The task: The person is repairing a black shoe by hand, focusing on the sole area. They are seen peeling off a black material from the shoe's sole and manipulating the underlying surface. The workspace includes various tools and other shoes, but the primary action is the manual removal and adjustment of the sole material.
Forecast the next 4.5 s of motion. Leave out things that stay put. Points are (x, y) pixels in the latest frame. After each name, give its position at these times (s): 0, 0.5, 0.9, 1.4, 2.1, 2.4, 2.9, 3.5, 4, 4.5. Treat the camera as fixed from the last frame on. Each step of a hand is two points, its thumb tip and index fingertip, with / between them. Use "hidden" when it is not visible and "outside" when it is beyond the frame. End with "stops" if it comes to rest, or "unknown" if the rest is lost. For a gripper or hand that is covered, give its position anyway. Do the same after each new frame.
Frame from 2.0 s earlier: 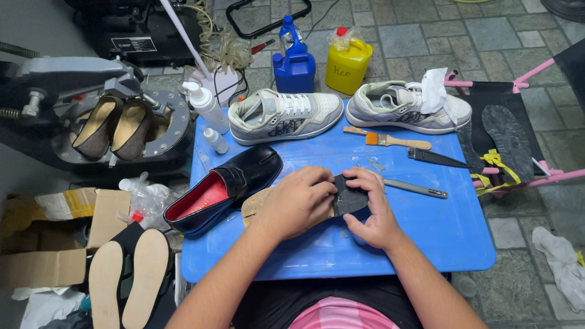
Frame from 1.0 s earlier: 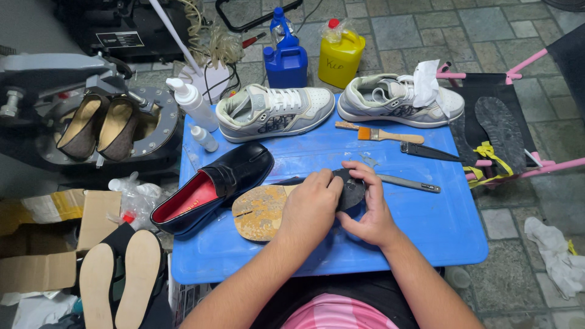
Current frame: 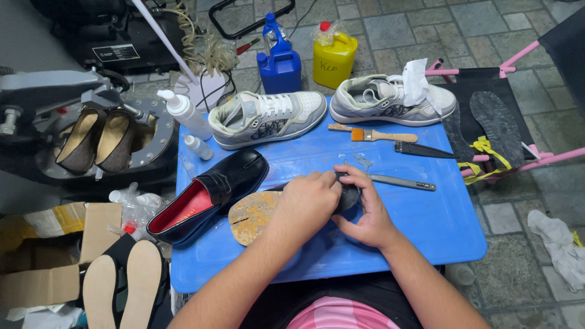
left hand: (330, 199)/(330, 191) (334, 192)/(326, 184) (336, 195)/(329, 186) (329, 202)/(330, 188) (335, 200)/(331, 193) (325, 202)/(323, 191) (332, 202)/(329, 194) (330, 201)/(322, 193) (313, 194)/(306, 190) (327, 204)/(319, 203)
right hand: (332, 218)/(341, 180) (340, 206)/(340, 182) (339, 199)/(337, 190) (337, 195)/(340, 196) (347, 194)/(348, 195) (349, 195)/(350, 195) (375, 186)/(365, 192) (358, 193)/(355, 178) (340, 202)/(342, 183) (340, 200)/(340, 176)

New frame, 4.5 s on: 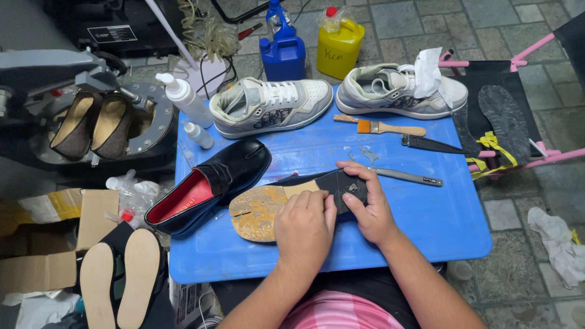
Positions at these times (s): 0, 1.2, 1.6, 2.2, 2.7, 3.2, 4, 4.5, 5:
left hand: (333, 200)/(325, 198) (330, 197)/(322, 195) (329, 193)/(318, 193) (300, 199)/(298, 207) (314, 202)/(308, 183) (328, 217)/(312, 166) (322, 188)/(307, 140) (316, 188)/(314, 137) (319, 187)/(315, 136)
right hand: (346, 196)/(347, 172) (345, 195)/(346, 172) (344, 195)/(344, 170) (351, 195)/(345, 171) (353, 202)/(356, 201) (362, 185)/(357, 179) (334, 166)/(330, 149) (329, 160)/(327, 151) (334, 158)/(329, 152)

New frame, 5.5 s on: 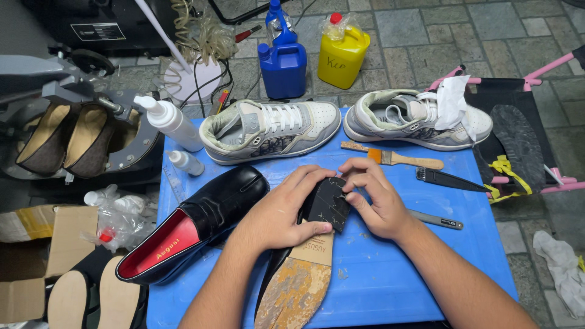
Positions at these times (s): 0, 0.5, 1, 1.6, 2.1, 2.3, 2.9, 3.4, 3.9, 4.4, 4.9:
black loafer with worn tan sole: (309, 250) (308, 250) (306, 250) (307, 259) (308, 264) (307, 261) stops
left hand: (331, 234)/(334, 175) (331, 232)/(332, 173) (330, 233)/(333, 173) (335, 221)/(336, 202) (330, 202)/(326, 192) (321, 192)/(316, 184) (321, 190)/(318, 182) (324, 194)/(323, 183) (327, 216)/(324, 198) (326, 202)/(322, 196) (331, 197)/(313, 177)
right hand: (347, 197)/(345, 185) (347, 199)/(344, 195) (349, 200)/(349, 200) (347, 205)/(348, 207) (343, 204)/(340, 203) (337, 210)/(330, 193) (335, 204)/(338, 193) (341, 204)/(341, 193) (337, 209)/(339, 199) (338, 205)/(338, 197) (335, 208)/(328, 196)

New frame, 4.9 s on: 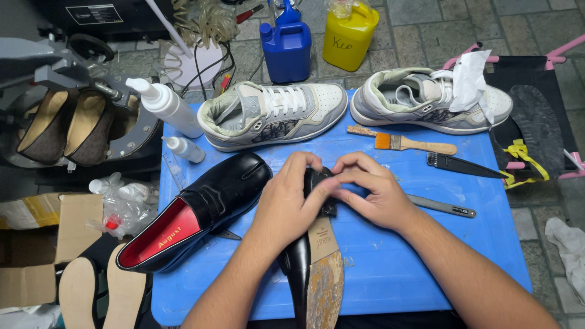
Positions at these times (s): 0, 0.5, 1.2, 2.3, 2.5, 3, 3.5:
left hand: (333, 184)/(315, 163) (317, 173)/(326, 156) (321, 177)/(329, 160) stops
right hand: (338, 195)/(331, 183) (332, 224)/(324, 200) (341, 213)/(336, 203) (341, 212)/(340, 203) (345, 210)/(344, 202) (340, 216)/(332, 208) (343, 213)/(342, 200)

